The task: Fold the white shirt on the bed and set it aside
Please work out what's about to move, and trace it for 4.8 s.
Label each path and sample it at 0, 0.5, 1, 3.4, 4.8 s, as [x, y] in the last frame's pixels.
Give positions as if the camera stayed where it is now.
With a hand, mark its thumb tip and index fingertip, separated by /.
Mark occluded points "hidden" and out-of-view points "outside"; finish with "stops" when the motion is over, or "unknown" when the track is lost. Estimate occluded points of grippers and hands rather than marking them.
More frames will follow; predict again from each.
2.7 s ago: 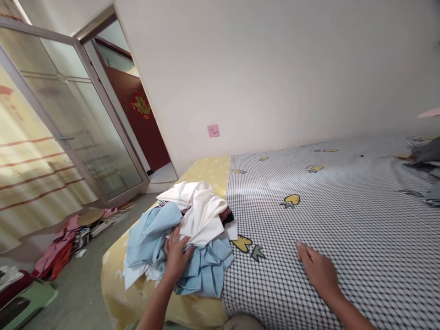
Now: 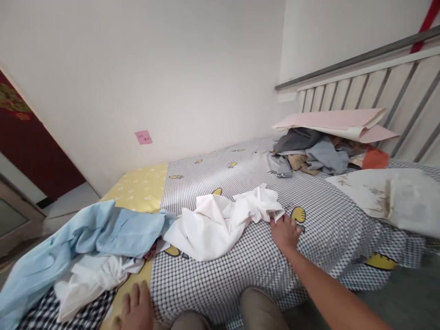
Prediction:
white T-shirt: [219, 223] [219, 223] [222, 223] [233, 326] [232, 295]
right hand: [273, 219]/[277, 216] [273, 222]/[276, 219] [273, 223]/[276, 220] outside [261, 268]/[245, 270]

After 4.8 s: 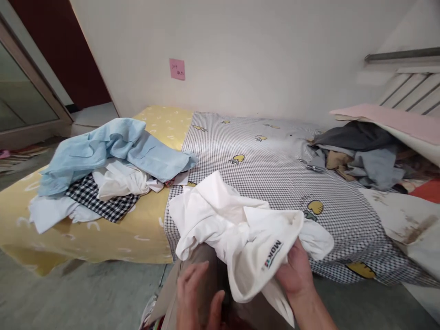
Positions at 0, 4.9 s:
white T-shirt: [241, 234] [249, 182]
left hand: [216, 292]/[207, 270] [204, 88]/[203, 88]

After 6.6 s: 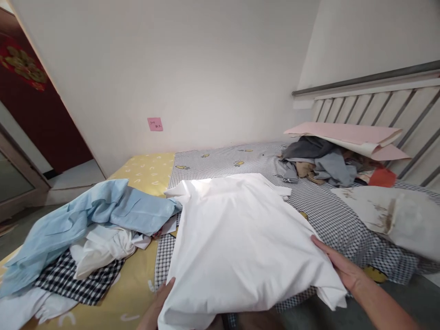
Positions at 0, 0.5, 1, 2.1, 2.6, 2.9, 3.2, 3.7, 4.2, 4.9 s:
white T-shirt: [241, 243] [240, 246] [246, 226] [238, 218] [238, 216] [237, 215] [252, 214] [256, 225] [256, 225] [260, 249]
right hand: [302, 240]/[294, 242] [297, 229]/[292, 218] [217, 231]/[214, 222] [219, 231]/[216, 222] [218, 230]/[215, 221] [218, 230]/[215, 221] [218, 230]/[215, 221] [219, 229]/[216, 219] [221, 237]/[219, 226] [228, 299]/[210, 308]

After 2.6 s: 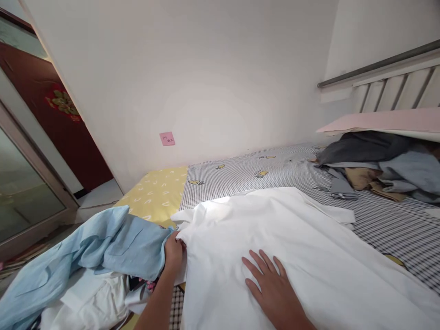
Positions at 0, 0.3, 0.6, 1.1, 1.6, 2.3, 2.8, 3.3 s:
white T-shirt: [275, 257] [274, 256] [297, 254] [309, 275] [309, 275] outside [336, 329] [328, 323]
left hand: [178, 242]/[185, 234] [182, 230]/[187, 221] [233, 225]/[239, 215] [215, 303]/[212, 278] outside outside outside unknown
right hand: [248, 278]/[242, 261] [248, 278]/[241, 260] [248, 278]/[241, 260] [249, 277]/[242, 258] [254, 293]/[248, 270] outside outside outside

